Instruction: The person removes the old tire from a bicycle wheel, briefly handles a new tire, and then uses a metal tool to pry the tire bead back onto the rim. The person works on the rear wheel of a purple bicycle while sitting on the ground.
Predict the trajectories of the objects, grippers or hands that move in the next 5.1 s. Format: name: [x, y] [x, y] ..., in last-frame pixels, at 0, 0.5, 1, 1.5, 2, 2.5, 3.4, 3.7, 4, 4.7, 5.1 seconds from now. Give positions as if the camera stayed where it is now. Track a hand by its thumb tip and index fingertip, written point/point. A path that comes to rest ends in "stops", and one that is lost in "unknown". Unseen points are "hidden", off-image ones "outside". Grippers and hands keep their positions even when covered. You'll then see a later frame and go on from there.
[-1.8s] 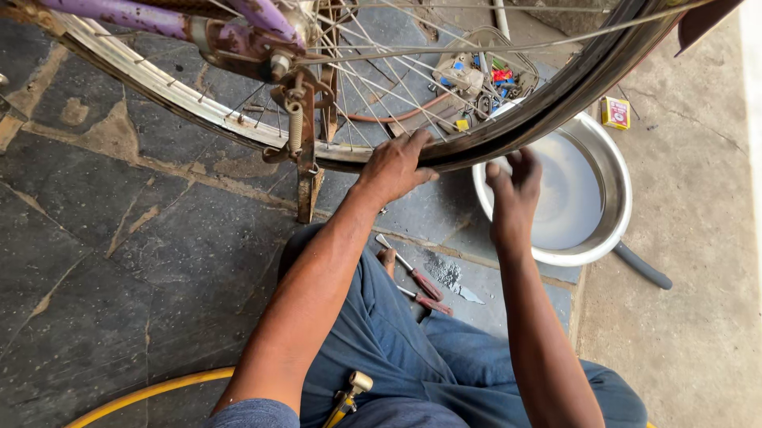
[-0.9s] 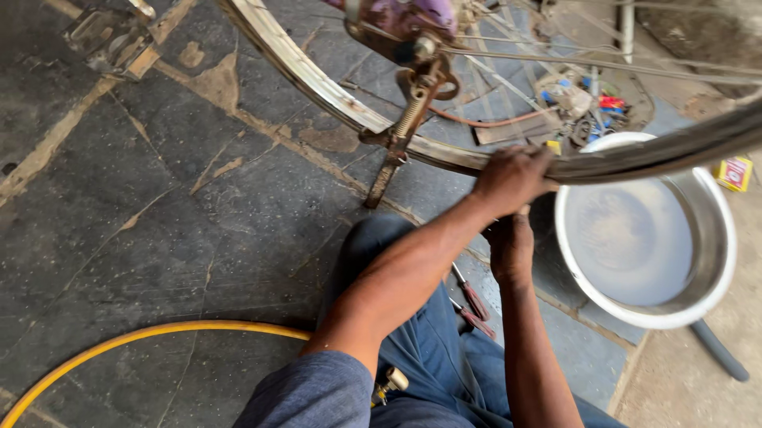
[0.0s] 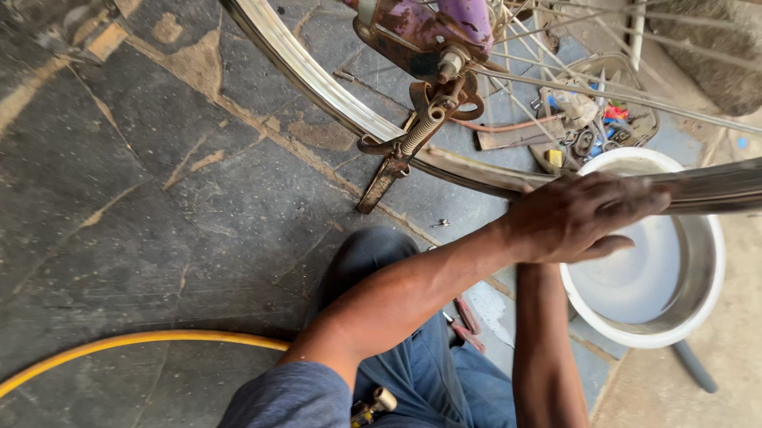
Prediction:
bicycle rear wheel with black tire: [488, 95] [499, 127] [526, 152] [505, 87] [498, 59] [534, 54] [520, 68] [517, 65] [514, 47] [491, 35] outside
metal tire lever with red handle: [464, 310] [464, 310] [465, 307] [508, 290] [616, 298] [499, 214] [458, 234] [483, 228] [486, 221] [635, 269] outside
left hand: [630, 251]/[664, 198] [620, 210]/[618, 183] [588, 165]/[600, 160] [507, 141]/[516, 151] [449, 150]/[422, 157] [431, 138]/[433, 147] [434, 141]/[439, 148] [473, 179]/[474, 154] [473, 185]/[475, 145] [475, 175]/[467, 151] [471, 178]/[465, 151]
right hand: [558, 185]/[549, 170] [742, 221]/[728, 204] [470, 300]/[486, 288] [499, 296]/[507, 301] [612, 302]/[614, 286] [516, 191]/[507, 183] [451, 233]/[463, 214] [471, 210]/[481, 210] [471, 211]/[481, 209] [598, 263]/[624, 273] [671, 159]/[747, 163]

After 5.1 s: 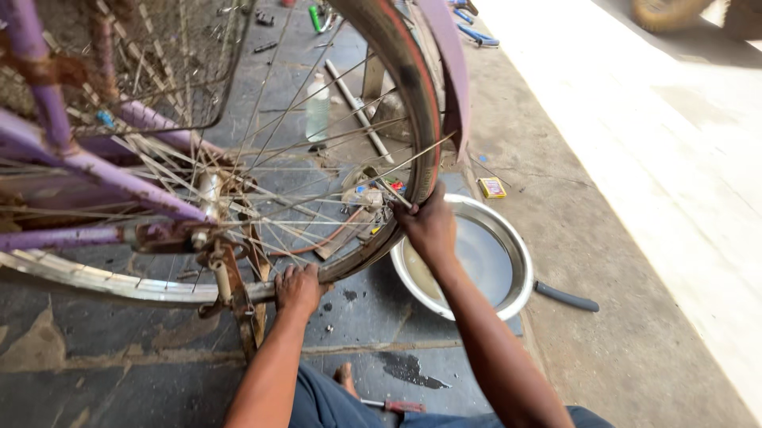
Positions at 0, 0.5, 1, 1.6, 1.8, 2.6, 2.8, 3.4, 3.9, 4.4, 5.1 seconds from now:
bicycle rear wheel with black tire: [238, 160] [240, 175] [282, 213] [280, 196] [278, 195] [276, 193] [278, 191] [252, 198] [238, 170] [265, 199] [288, 196]
metal tire lever with red handle: [399, 197] [381, 230] [396, 232] [399, 266] [411, 250] hidden hidden [404, 265] [411, 276] [412, 313] hidden
left hand: [330, 285]/[315, 269] [324, 294]/[311, 273] [322, 280]/[324, 260] [322, 275]/[320, 262] [323, 275]/[321, 263] [324, 274]/[322, 264] [324, 274]/[321, 261] [383, 265]/[373, 243] [422, 228]/[396, 213] [365, 273]/[351, 255] [360, 258]/[355, 254]
right hand: [395, 204]/[428, 185] [374, 236]/[398, 215] [377, 245]/[401, 226] [413, 281]/[419, 274] [435, 260]/[434, 250] [375, 230]/[381, 231] [389, 284]/[396, 284] [410, 285]/[404, 269] [415, 288]/[412, 276] [419, 320]/[426, 321] [379, 230]/[382, 232]

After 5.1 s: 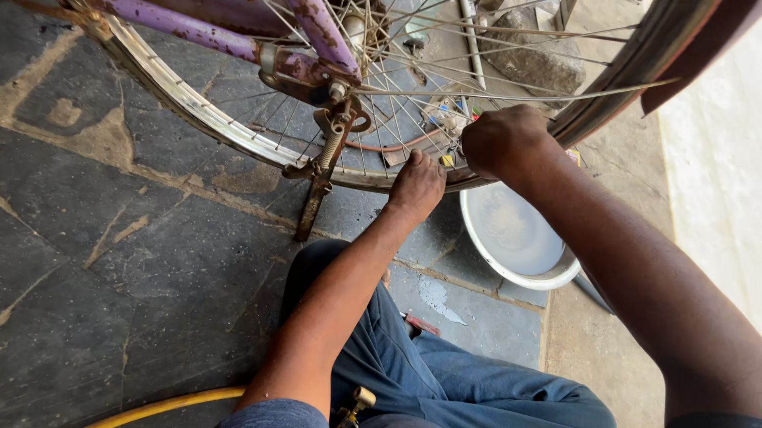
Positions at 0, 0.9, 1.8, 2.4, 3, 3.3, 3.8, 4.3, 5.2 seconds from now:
bicycle rear wheel with black tire: [387, 83] [391, 48] outside outside outside outside outside outside outside
metal tire lever with red handle: hidden [475, 202] [531, 192] [480, 146] [462, 159] [463, 162] [548, 116] [501, 145] [489, 147]
left hand: [434, 178]/[430, 171] [438, 173]/[432, 159] [435, 180]/[423, 163] [419, 177]/[405, 158] [397, 177]/[378, 157] [399, 179]/[382, 156] [415, 183]/[398, 155] [406, 176]/[403, 167] [403, 187]/[391, 167]
right hand: [487, 156]/[486, 160] [491, 234]/[489, 211] [509, 199]/[525, 187] [470, 146]/[496, 122] [442, 156]/[479, 120] [471, 146]/[508, 118] [518, 121]/[539, 123] [482, 143]/[497, 140] [469, 149]/[481, 157]

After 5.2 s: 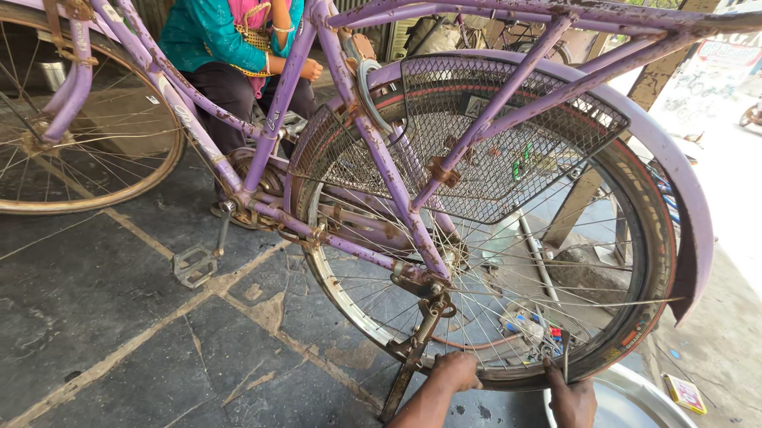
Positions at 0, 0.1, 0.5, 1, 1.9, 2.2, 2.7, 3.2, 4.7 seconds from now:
bicycle rear wheel with black tire: [476, 238] [476, 234] [476, 230] [477, 303] [479, 233] [478, 232] [463, 304] [448, 297] [457, 297]
metal tire lever with red handle: [566, 360] [566, 362] outside [535, 402] [504, 404] [495, 404] [523, 416] outside outside
left hand: [484, 390]/[472, 368] [484, 391]/[478, 367] [485, 391]/[475, 368] [485, 400]/[475, 381] [481, 381]/[477, 357] [481, 393]/[474, 364] [482, 398]/[473, 378] [479, 401]/[469, 379] [493, 358]/[488, 357]
right hand: [546, 359]/[561, 370] [548, 361]/[563, 364] [521, 399]/[524, 401] [564, 419]/[558, 413] [480, 380]/[484, 379] outside/[499, 408] outside/[531, 408] outside outside

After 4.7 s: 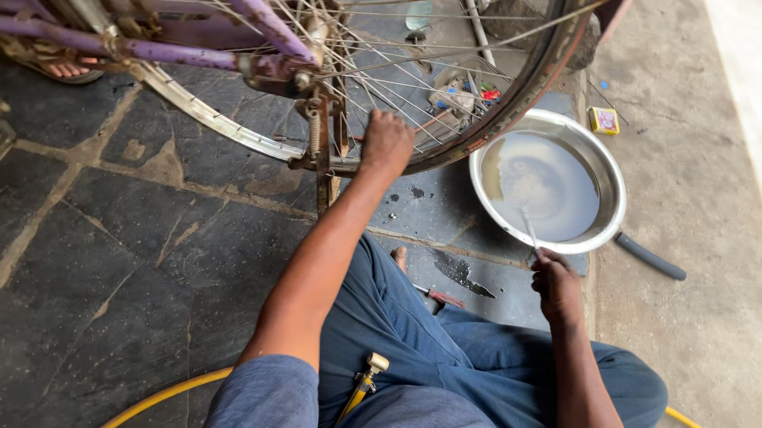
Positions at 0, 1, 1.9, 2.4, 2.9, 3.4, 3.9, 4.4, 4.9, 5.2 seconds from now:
bicycle rear wheel with black tire: [357, 77] [382, 89] [377, 75] [317, 20] outside [323, 3] [388, 83] [374, 83] [397, 88] [393, 102]
metal tire lever with red handle: [532, 238] hidden [454, 182] [490, 247] [456, 245] [447, 247] [442, 239] [412, 181] [392, 162] [402, 172]
left hand: [408, 134]/[404, 136] [414, 180]/[400, 158] [411, 176]/[397, 160] [462, 145]/[452, 134] [516, 76]/[500, 43] [421, 143]/[415, 140] [432, 139]/[424, 140] [372, 211]/[366, 201] [308, 169]/[303, 146] [300, 155]/[304, 152]
right hand: [541, 251]/[534, 246] [425, 139]/[428, 142] [481, 200]/[472, 179] [484, 270]/[484, 261] [458, 260]/[459, 242] [450, 260]/[451, 244] [447, 258]/[450, 253] [428, 193]/[429, 184] [402, 150]/[413, 155] [377, 184]/[382, 185]

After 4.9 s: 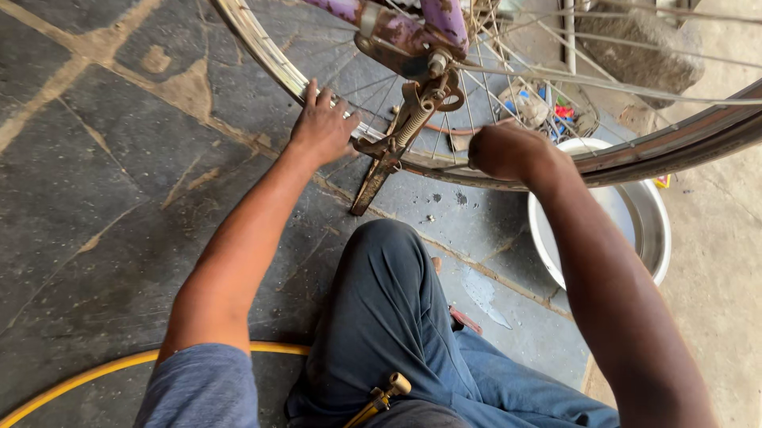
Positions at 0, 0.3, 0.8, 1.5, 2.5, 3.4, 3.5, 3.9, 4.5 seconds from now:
bicycle rear wheel with black tire: [488, 83] [478, 97] [475, 78] [478, 63] [480, 64] [468, 71] [474, 72] outside outside
metal tire lever with red handle: [458, 166] [463, 180] [470, 199] [486, 230] [506, 174] [487, 203] [502, 204] [472, 210] [480, 212]
left hand: [357, 143]/[358, 114] [352, 124]/[357, 120] [383, 143]/[374, 125] [417, 213]/[403, 197] [447, 181]/[435, 155] [447, 178]/[438, 152] [448, 176]/[440, 152] [445, 171]/[440, 152] [555, 163]/[557, 131]
right hand: [475, 158]/[484, 166] [436, 188]/[439, 189] [472, 224]/[478, 202] [494, 253]/[490, 239] [528, 182]/[526, 181] [492, 237]/[503, 206] [514, 227]/[518, 197] [450, 224]/[466, 217] [470, 190]/[466, 198]

